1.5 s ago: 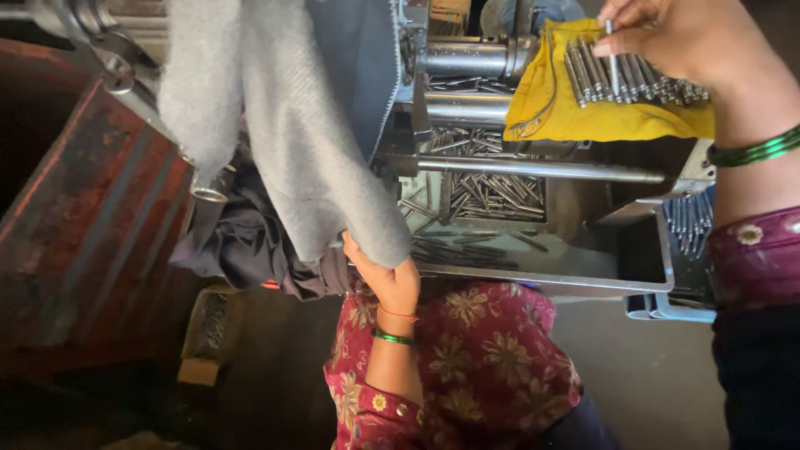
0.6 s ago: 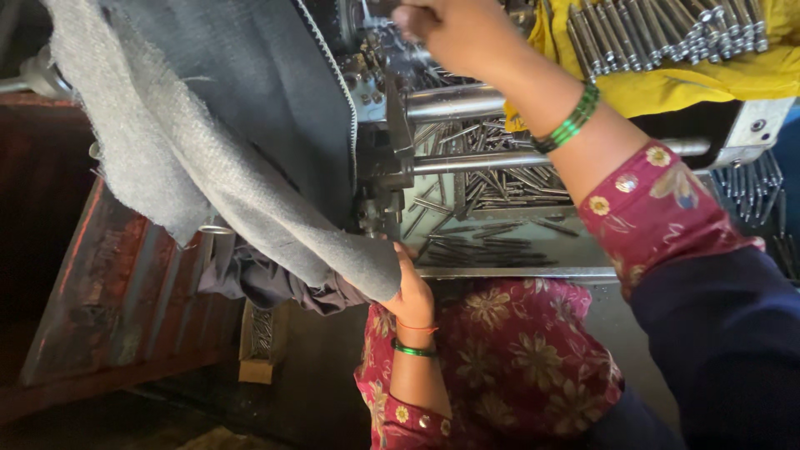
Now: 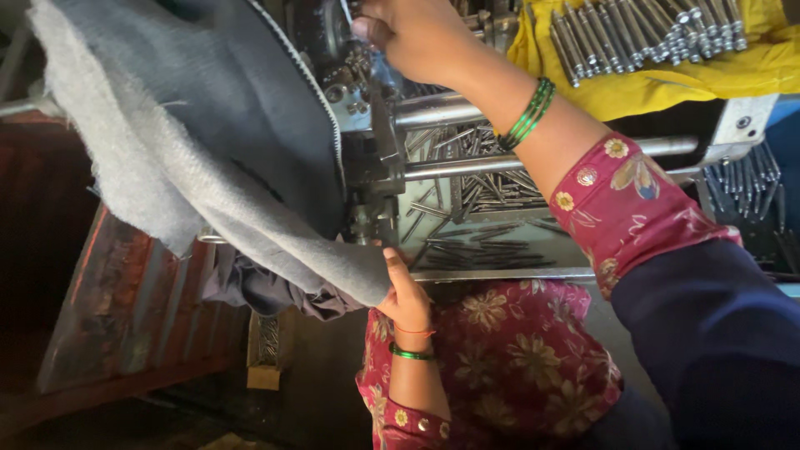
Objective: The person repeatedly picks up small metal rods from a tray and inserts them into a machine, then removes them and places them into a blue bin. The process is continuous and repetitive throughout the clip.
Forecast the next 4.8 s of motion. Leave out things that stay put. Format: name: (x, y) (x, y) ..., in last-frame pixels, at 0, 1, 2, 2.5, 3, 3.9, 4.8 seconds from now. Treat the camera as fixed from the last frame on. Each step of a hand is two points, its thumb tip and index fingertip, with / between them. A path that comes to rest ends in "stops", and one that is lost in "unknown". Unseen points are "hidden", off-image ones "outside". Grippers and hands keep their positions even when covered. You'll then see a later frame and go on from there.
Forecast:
left hand: (390, 255)/(382, 245) (394, 256)/(379, 246) (399, 258)/(357, 243) (396, 261)/(352, 244) (396, 264)/(372, 251) (386, 270)/(319, 255) (384, 266)/(329, 242)
right hand: (358, 28)/(370, 33) (404, 30)/(394, 21) (402, 70)/(380, 27) (424, 37)/(380, 24) (422, 40)/(381, 18) (415, 43)/(375, 20) (416, 49)/(375, 22)

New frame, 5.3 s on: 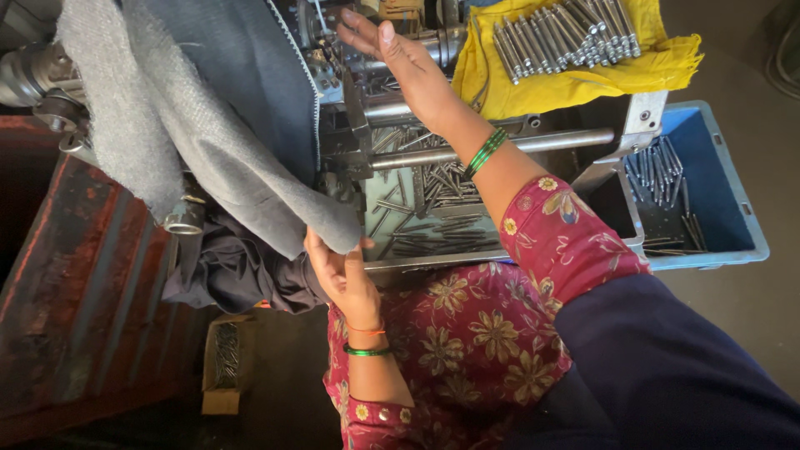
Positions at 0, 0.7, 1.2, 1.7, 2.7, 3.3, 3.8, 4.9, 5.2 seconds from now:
left hand: (355, 242)/(314, 212) (355, 248)/(312, 226) (353, 248)/(313, 224) (366, 249)/(307, 229) stops

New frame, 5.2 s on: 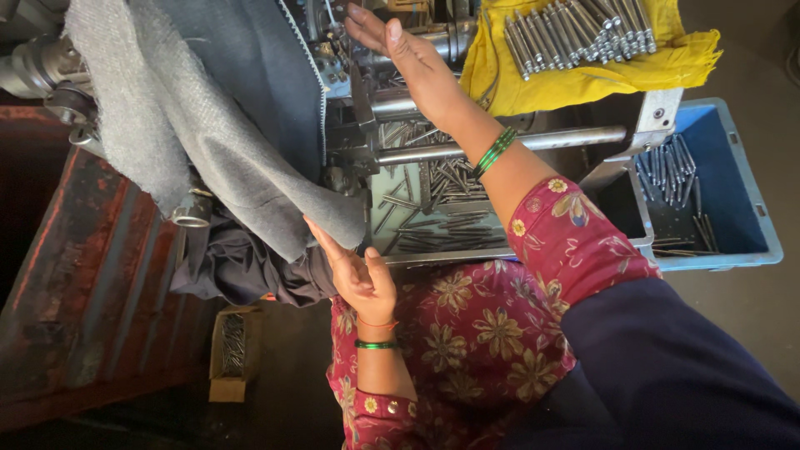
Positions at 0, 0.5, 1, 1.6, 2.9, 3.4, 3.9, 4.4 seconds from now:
left hand: (368, 249)/(312, 223) (369, 248)/(313, 222) (371, 248)/(312, 224) (360, 242)/(320, 226) (359, 242)/(332, 236) (359, 241)/(336, 233) stops
right hand: (393, 31)/(356, 7) (394, 24)/(356, 7) (492, 22)/(503, 24) (502, 33)/(506, 25) (345, 24)/(359, 48) (342, 17)/(350, 35) (342, 17)/(356, 40) (344, 20)/(357, 43)

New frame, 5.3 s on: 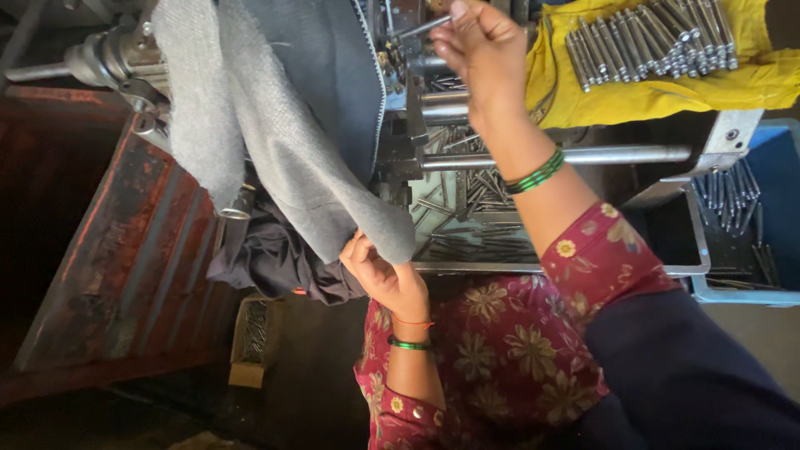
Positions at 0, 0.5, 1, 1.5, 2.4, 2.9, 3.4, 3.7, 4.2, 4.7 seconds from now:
small steel rod: (425, 26) (417, 26) (403, 24) hidden hidden hidden hidden hidden hidden hidden
left hand: (397, 240)/(376, 231) (398, 240)/(376, 228) (398, 240)/(375, 228) (398, 243)/(366, 229) (385, 253)/(359, 230) stops
right hand: (458, 6)/(445, 12) (447, 14)/(435, 16) (427, 27)/(415, 5) (415, 35)/(401, 8) (441, 38)/(408, 34) stops

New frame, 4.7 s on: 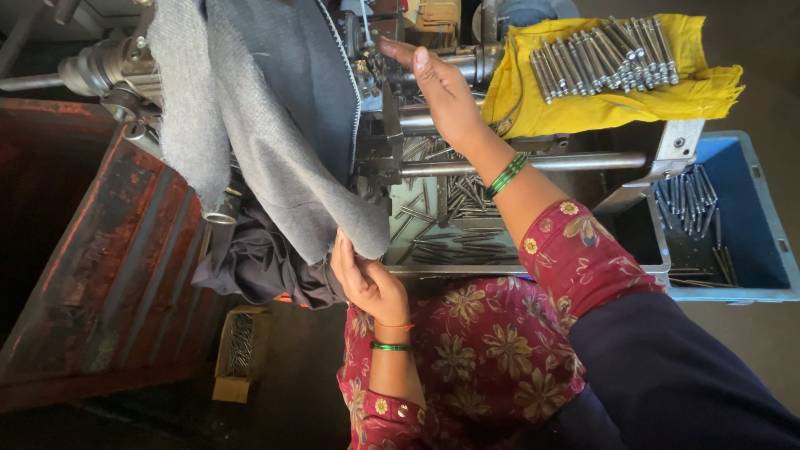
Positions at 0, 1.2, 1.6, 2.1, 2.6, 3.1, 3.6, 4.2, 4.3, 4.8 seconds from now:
right hand: (419, 57)/(386, 47) (425, 54)/(399, 19) stops

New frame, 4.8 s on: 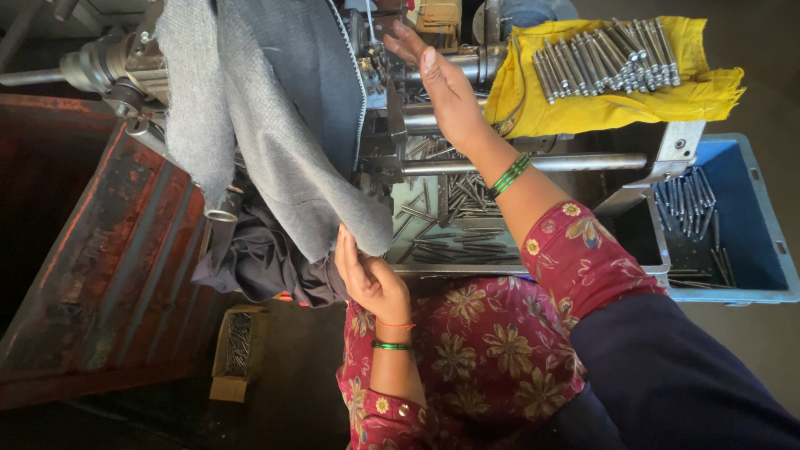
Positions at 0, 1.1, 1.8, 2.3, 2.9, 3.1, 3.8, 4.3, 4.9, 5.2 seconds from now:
small steel rod: (542, 79) hidden (541, 76) (497, 17) (461, 49) (463, 49) (464, 51) (440, 44) hidden hidden
left hand: (368, 260)/(347, 228) (367, 253)/(348, 227) (370, 251)/(348, 226) (373, 250)/(347, 224) (392, 244)/(363, 222) (394, 244)/(367, 226) (391, 243)/(368, 227) (397, 243)/(370, 230) stops

